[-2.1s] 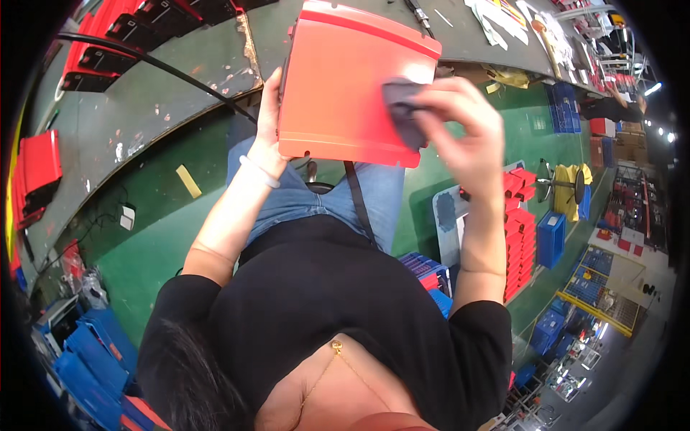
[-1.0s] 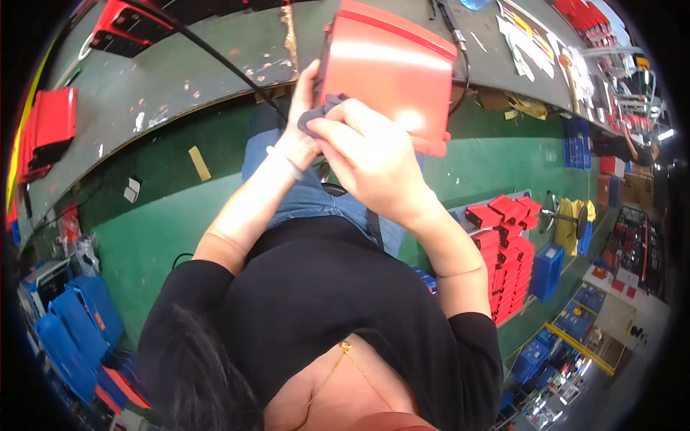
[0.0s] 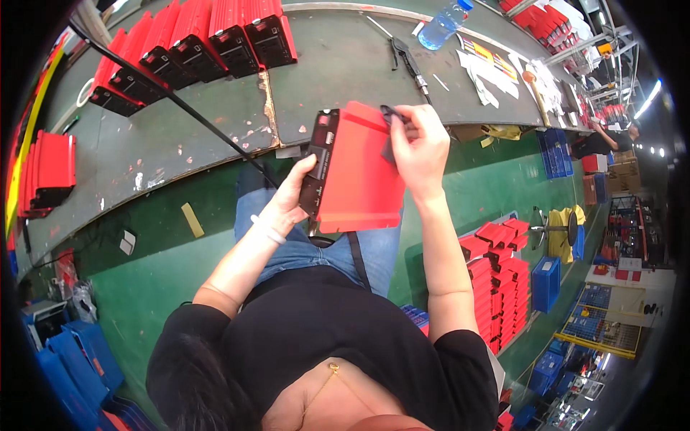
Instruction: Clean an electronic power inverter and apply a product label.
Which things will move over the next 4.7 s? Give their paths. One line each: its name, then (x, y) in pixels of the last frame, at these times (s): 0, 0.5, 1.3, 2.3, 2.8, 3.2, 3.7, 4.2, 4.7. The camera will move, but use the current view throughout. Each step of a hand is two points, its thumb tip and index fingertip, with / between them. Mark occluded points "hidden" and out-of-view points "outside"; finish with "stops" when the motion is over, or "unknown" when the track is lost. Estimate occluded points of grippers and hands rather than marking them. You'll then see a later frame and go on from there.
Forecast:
red power inverter: (354, 167) (362, 170) (374, 146) (355, 168) (321, 169) (321, 156) (324, 155) (306, 176) (309, 192)
dark gray cloth: (391, 131) (386, 127) (408, 183) (470, 68) (484, 38) (480, 1) hidden hidden hidden
plastic bottle with blue cap: (443, 26) (443, 26) (443, 26) (443, 26) (443, 26) (443, 26) (440, 28) (495, 104) (484, 184)
left hand: (306, 155)/(333, 159) (319, 152)/(347, 154) (346, 138)/(370, 135) (314, 176)/(313, 99) (281, 167)/(277, 111) (282, 151)/(281, 108) (295, 152)/(295, 110) (269, 165)/(276, 127) (263, 167)/(279, 138)
right hand: (396, 118)/(396, 111) (400, 121)/(399, 111) (381, 201)/(403, 159) (413, 201)/(394, 162) (489, 33)/(490, 25) (483, 1)/outside (452, 9)/(464, 10) (520, 127)/(510, 129) (453, 181)/(446, 182)

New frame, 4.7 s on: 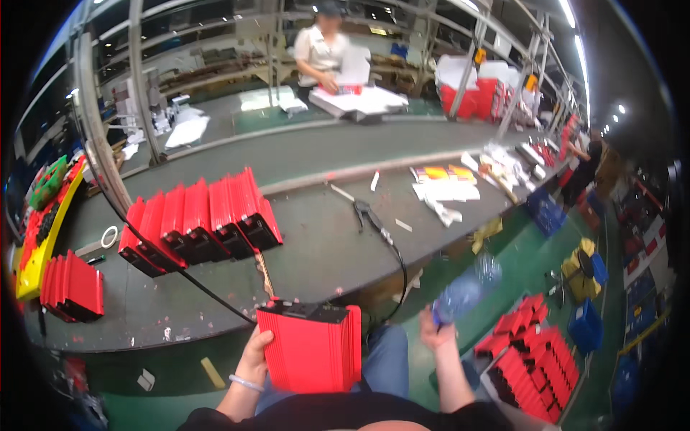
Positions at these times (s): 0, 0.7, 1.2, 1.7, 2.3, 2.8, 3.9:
red power inverter: (309, 347) (308, 308) (315, 299) (319, 315) (323, 319) (326, 322) (316, 321)
dark gray cloth: hidden hidden (435, 143) (343, 287) (359, 302) (399, 296) hidden
plastic bottle with blue cap: (466, 291) (396, 175) stops
left hand: (268, 332)/(278, 308) (259, 311)/(262, 288) (279, 308)/(268, 272) (296, 335)/(275, 287) unknown
right hand: (440, 300)/(433, 304) (401, 142)/(410, 138) (423, 129)/(426, 127) (364, 287)/(361, 279) (374, 312)/(371, 307) (399, 302)/(399, 298) (348, 323)/(348, 318)

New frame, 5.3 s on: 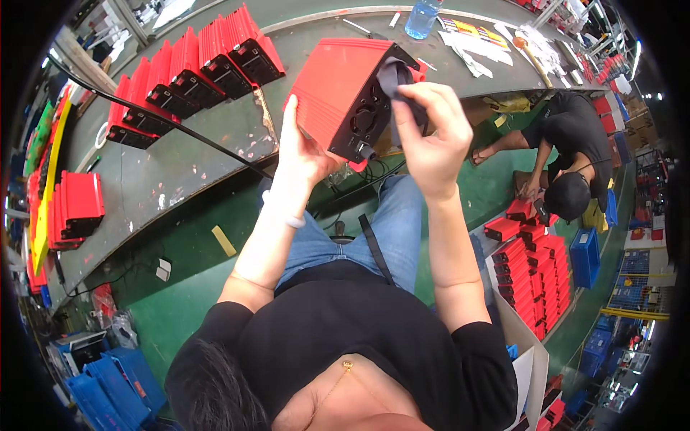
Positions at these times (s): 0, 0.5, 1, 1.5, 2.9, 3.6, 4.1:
red power inverter: (347, 99) (353, 98) (361, 108) (400, 148) (463, 102) (450, 78) (454, 89)
dark gray cloth: (395, 88) (402, 179) (417, 173) (448, 185) (459, 153) (445, 113) hidden
left hand: (293, 93)/(333, 96) (294, 94)/(335, 95) (305, 90)/(340, 97) (378, 115)/(372, 102) (359, 155)/(362, 137) (340, 174)/(345, 158) (328, 177)/(336, 165)
right hand: (399, 104)/(404, 91) (400, 172)/(400, 166) (423, 162)/(422, 155) (454, 157)/(436, 144) (479, 122)/(472, 117) (464, 80)/(459, 84) (467, 93)/(463, 97)

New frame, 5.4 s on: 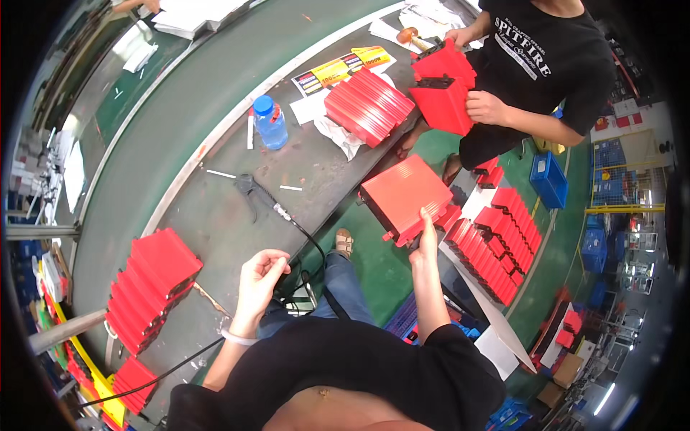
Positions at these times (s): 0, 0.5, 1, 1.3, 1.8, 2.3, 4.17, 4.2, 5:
red power inverter: (408, 198) (365, 217) (313, 213) (304, 213) (340, 232) (333, 205) (241, 234) stops
dark gray cloth: (414, 244) (385, 265) (360, 244) (361, 253) (363, 268) (356, 242) (292, 181) stops
left hand: (281, 260)/(285, 257) (228, 274)/(235, 266) (183, 290)/(153, 286) (189, 281)/(159, 274) (187, 280)/(171, 271) (209, 292)/(203, 282) (266, 339)/(267, 340) (267, 341)/(266, 341) (293, 336)/(289, 335)
right hand: (421, 210)/(417, 208) (389, 222)/(379, 223) (345, 204)/(333, 213) (333, 207)/(324, 210) (364, 227)/(351, 225) (357, 201)/(345, 206) (340, 283)/(353, 280) (340, 286)/(351, 283) (332, 322)/(325, 308)

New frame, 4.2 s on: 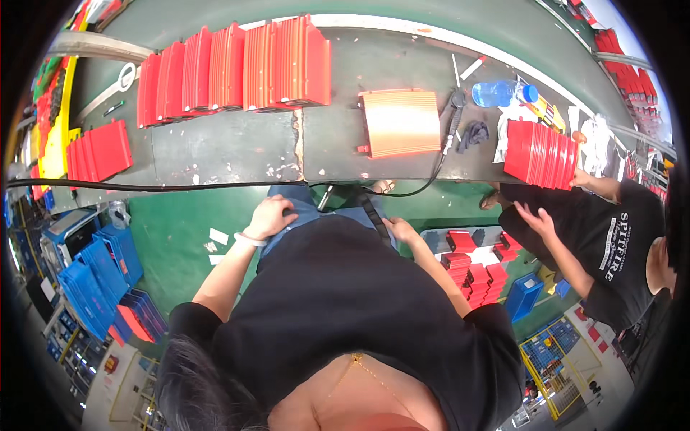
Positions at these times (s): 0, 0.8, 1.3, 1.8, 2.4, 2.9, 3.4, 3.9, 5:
yellow and black 1000W label: (540, 107) (540, 107) (540, 107) (540, 107) (540, 107) (540, 107) (520, 90) (523, 93) (552, 139)
left hand: (296, 213)/(291, 211) (327, 229)/(323, 225) (376, 184)/(375, 179) (392, 170)/(388, 164) (394, 175)/(390, 167) (391, 181)/(384, 171) (378, 179)/(378, 173) (375, 180)/(376, 175) (413, 177)/(415, 160)
right hand: (382, 218)/(387, 223) (330, 233)/(332, 216) (336, 232)/(337, 224) (380, 187)/(382, 186) (535, 89)/(536, 83) (509, 97)/(512, 68) (514, 96)/(514, 72) (516, 92)/(518, 75) (573, 109)/(573, 95)

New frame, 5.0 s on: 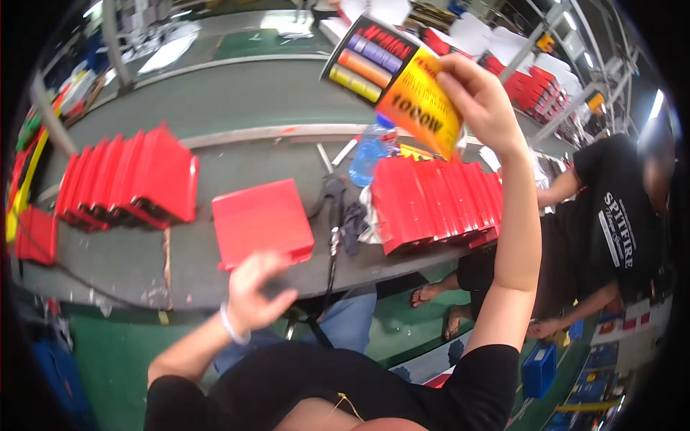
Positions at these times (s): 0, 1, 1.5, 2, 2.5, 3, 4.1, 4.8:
yellow and black 1000W label: (395, 84) (175, 245) (180, 252) (176, 247) (200, 213) (255, 148) (232, 185) (228, 214)
white label backing paper: hidden hidden hidden hidden (237, 205) (235, 145) hidden hidden
left hand: (291, 287)/(283, 261) (210, 217)/(216, 208) (228, 222)/(232, 211) (234, 222)/(236, 214) (233, 224)/(236, 215) (224, 155)/(232, 152) (236, 157)/(248, 147) (183, 177)/(194, 161)
right hand: (441, 80)/(433, 70) (232, 197)/(231, 184) (245, 224)/(243, 214) (246, 222)/(240, 211) (258, 197)/(258, 196) (322, 138)/(319, 136) (250, 194)/(250, 183) (318, 182)/(318, 173)

